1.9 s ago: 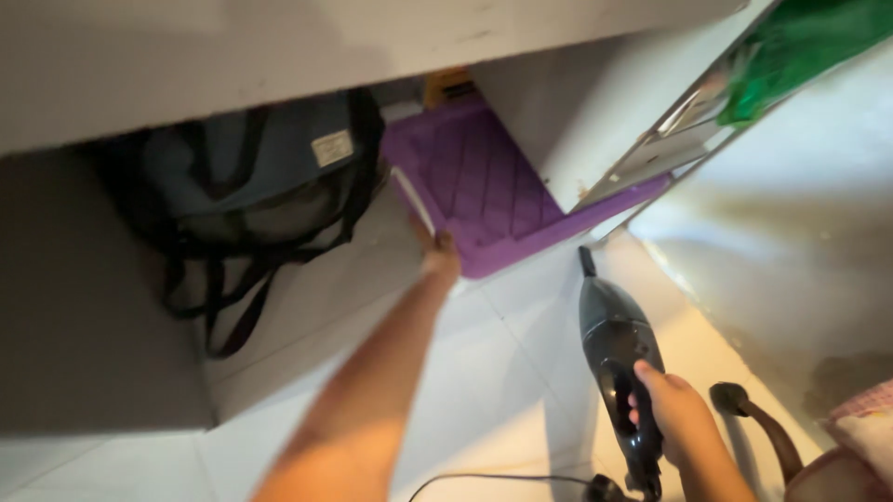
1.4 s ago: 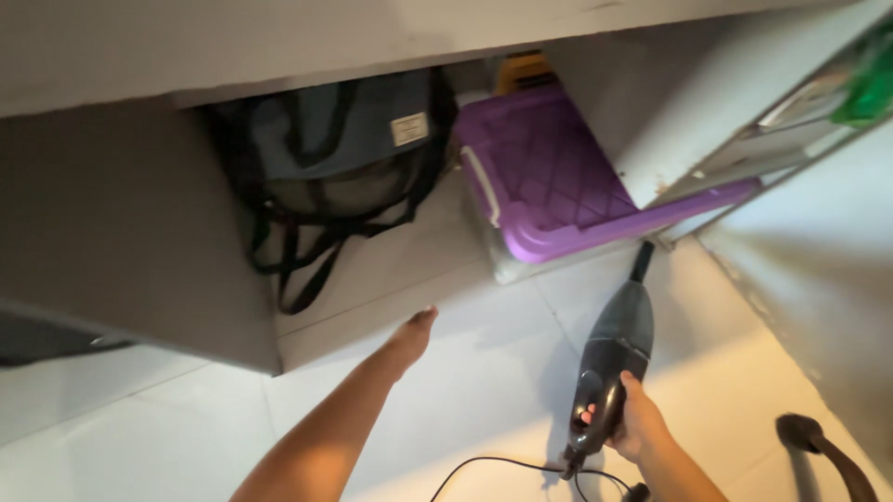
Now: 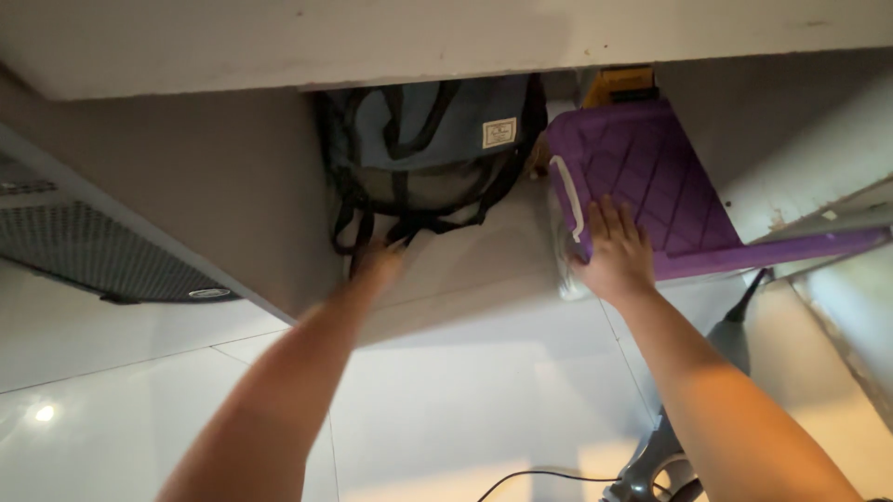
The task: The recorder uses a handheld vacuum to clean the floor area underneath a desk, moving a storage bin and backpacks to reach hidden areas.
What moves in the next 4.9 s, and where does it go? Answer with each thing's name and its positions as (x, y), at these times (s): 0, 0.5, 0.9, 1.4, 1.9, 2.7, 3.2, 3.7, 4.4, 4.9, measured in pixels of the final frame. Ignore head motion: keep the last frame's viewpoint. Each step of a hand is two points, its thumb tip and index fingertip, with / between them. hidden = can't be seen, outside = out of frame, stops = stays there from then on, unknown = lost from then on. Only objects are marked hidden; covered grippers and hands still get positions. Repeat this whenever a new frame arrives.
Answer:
blue duffel bag: (426, 123) (445, 134) (435, 142) (433, 175) (429, 193) (451, 189) (447, 213) (447, 229) (471, 332) (415, 373)
left hand: (402, 249)/(381, 236) (407, 119)/(362, 89) (374, 132)/(359, 132) (389, 208)/(385, 213) (396, 256)/(384, 266) (438, 204)/(427, 220) (437, 275)/(423, 290) (436, 303)/(423, 313) (484, 471)/(468, 440) (285, 469)/(270, 453)
right hand: (567, 254)/(594, 201) (565, 246)/(607, 193) (566, 244)/(607, 204) (565, 253)/(606, 208) (566, 254)/(604, 210) (570, 254)/(605, 207) (574, 265)/(613, 219) (575, 261)/(613, 219) (570, 271)/(602, 237) (511, 323)/(480, 270)

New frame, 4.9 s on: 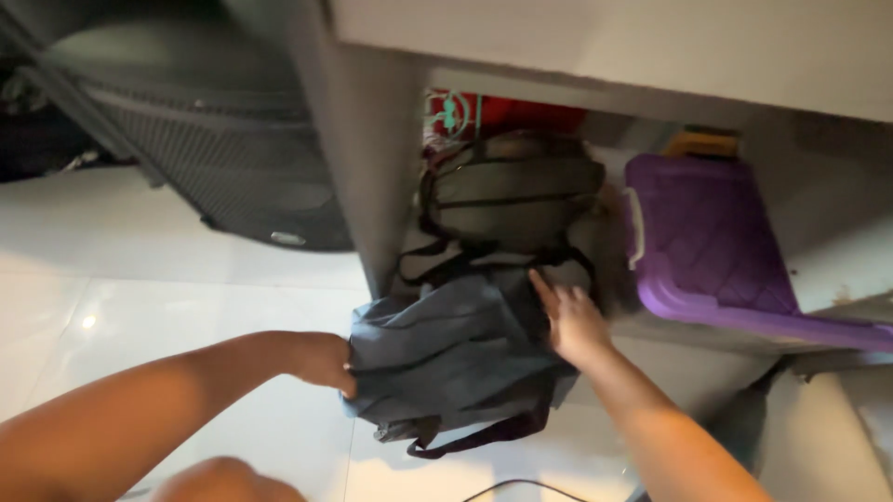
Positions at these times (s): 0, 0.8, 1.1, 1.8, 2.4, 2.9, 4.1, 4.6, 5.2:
blue duffel bag: (453, 356) (281, 407) (233, 368) (231, 319) stops
gray duffel bag with red trim: (509, 192) (509, 192) (509, 192) (509, 192) (512, 179) (502, 230) (501, 337) (550, 311) (540, 304)
left hand: (348, 392)/(335, 380) (150, 312)/(160, 308) (99, 338)/(111, 317) (477, 252)/(472, 247) (463, 213)/(466, 227) (465, 311)/(466, 303) (417, 377)/(402, 355) (484, 246)/(468, 251) (480, 256)/(452, 232)
right hand: (552, 324)/(535, 271) (371, 411)/(352, 380) (354, 328)/(356, 307) (617, 264)/(657, 219) (619, 265)/(654, 215) (621, 273)/(659, 223) (593, 353)/(596, 329) (670, 302)/(681, 300) (633, 325)/(653, 321)

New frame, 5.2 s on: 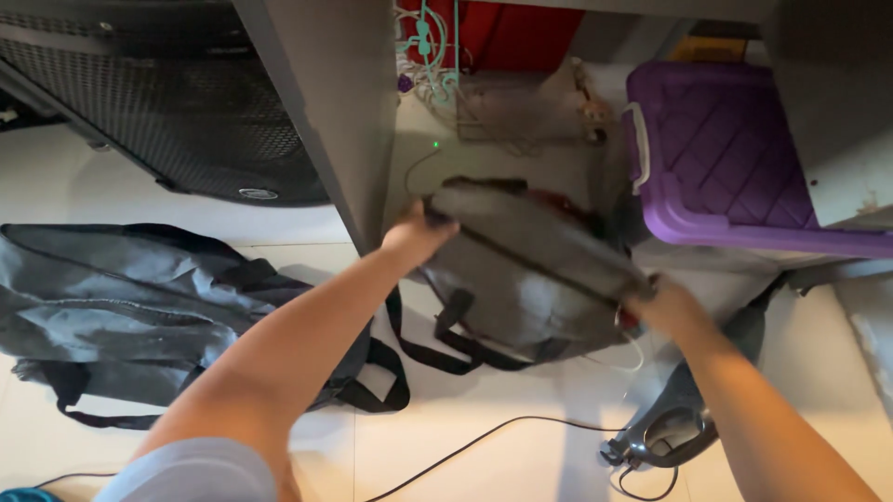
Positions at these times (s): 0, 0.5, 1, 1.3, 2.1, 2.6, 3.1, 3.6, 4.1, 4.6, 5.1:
gray duffel bag with red trim: (527, 276) (514, 403) hidden hidden outside (47, 284) stops
white braided cable: (410, 174) (410, 174) (410, 174) (410, 174) (410, 174) (482, 300) (515, 259) (556, 215) (536, 201) (479, 268) (318, 245)
left hand: (455, 224)/(422, 197) (411, 322)/(375, 323) outside outside (267, 308)/(251, 308) (466, 293)/(461, 286) (509, 282)/(510, 224) (512, 227)/(488, 241) (501, 219)/(481, 232) (514, 238)/(514, 251) (447, 311)/(441, 297)
right hand: (630, 290)/(652, 283) (638, 314)/(639, 308) (508, 430)/(520, 428) (291, 385)/(293, 375) (457, 387)/(447, 367) (489, 376)/(482, 372) (564, 223)/(554, 214) (644, 182)/(643, 174) (677, 202)/(691, 181) (475, 279)/(464, 282) (568, 357)/(572, 336)

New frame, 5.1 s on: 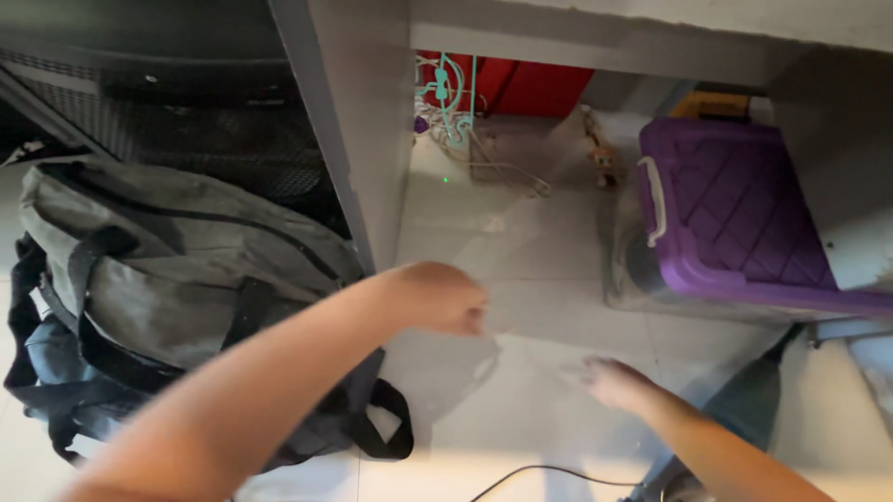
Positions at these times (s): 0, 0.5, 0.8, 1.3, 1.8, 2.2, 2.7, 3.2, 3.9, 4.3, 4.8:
black handheld vacuum: (728, 425) (728, 425) (728, 425) (832, 446) (867, 438) outside outside outside outside outside outside
white braided cable: (379, 261) (253, 240) (196, 211) (416, 261) stops
left hand: (474, 329)/(467, 316) (257, 276)/(240, 207) (313, 268)/(290, 186) (620, 393)/(603, 354) (626, 380)/(615, 346) (631, 371)/(618, 345) (600, 375)/(585, 349) (602, 368)/(594, 345) (598, 361)/(589, 339) (594, 354)/(585, 334) (580, 339)/(569, 318)
right hand: (582, 384)/(586, 364) (669, 403)/(697, 390) (707, 456)/(728, 462) (763, 458)/(751, 475) (766, 450)/(733, 456) outside outside outside outside outside outside

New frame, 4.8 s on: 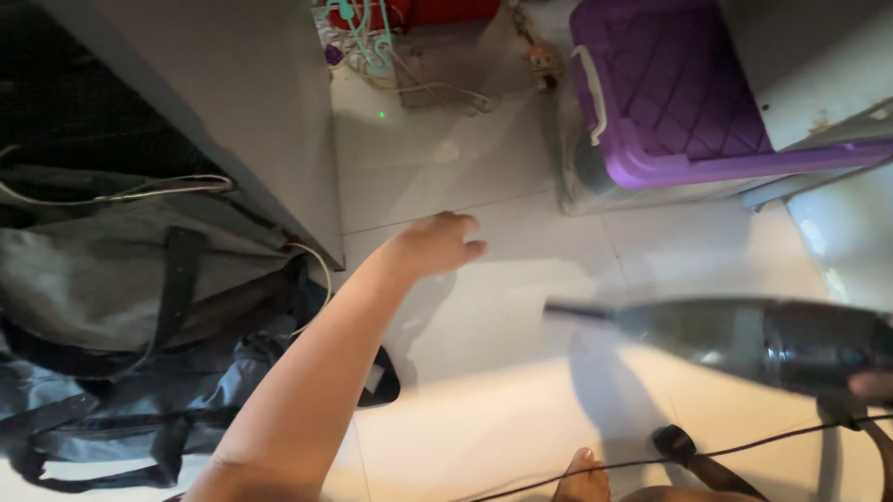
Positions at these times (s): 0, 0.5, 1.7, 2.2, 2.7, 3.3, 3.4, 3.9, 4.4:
black handheld vacuum: (760, 343) (569, 327) (515, 315) (573, 351) (604, 359) (648, 328) (672, 290) (613, 262) (489, 210)
left hand: (481, 250)/(471, 233) (475, 245)/(467, 227) (432, 174)/(425, 163) (443, 194)/(435, 187) (451, 202)/(447, 198) (431, 183)/(427, 176) (436, 199)/(421, 184) (455, 260)/(464, 254) (444, 191)/(432, 189)
right hand: (818, 381)/(810, 356) (640, 369)/(654, 332) (565, 347)/(596, 320) (640, 359)/(650, 330) (675, 374)/(679, 322) (714, 360)/(726, 343) (721, 328)/(745, 330) (644, 279)/(659, 292) (505, 210)/(517, 220)

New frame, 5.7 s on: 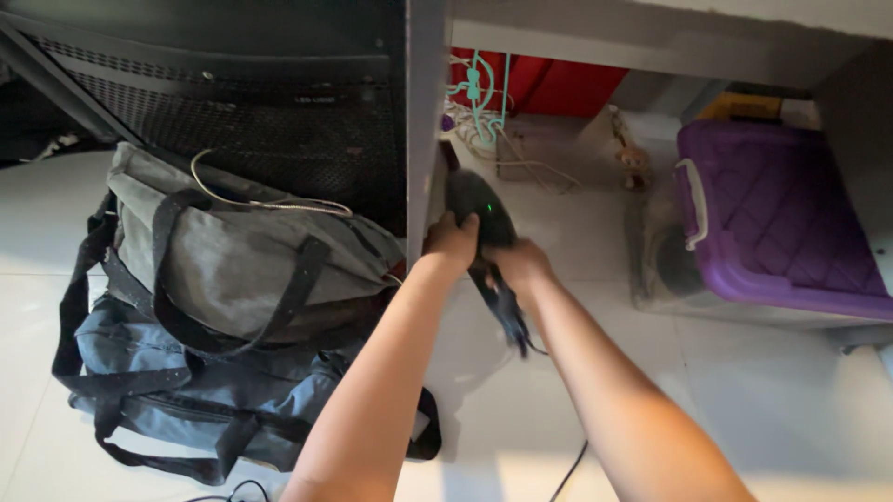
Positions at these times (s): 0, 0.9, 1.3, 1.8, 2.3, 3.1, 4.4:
black handheld vacuum: (484, 234) (476, 204) (489, 198) (497, 219) (493, 203) (523, 275) (521, 253)
left hand: (473, 217)/(453, 216) (466, 207)/(456, 210) (466, 203)/(452, 197) (464, 198)/(449, 193) (446, 194)/(432, 193) (422, 206)/(413, 205) (424, 232)/(426, 206)
right hand: (483, 248)/(485, 261) (474, 204)/(482, 224) (474, 203)/(480, 219) (488, 224)/(493, 237) (498, 205)/(499, 223) (534, 288)/(545, 291) (522, 256)/(524, 274)

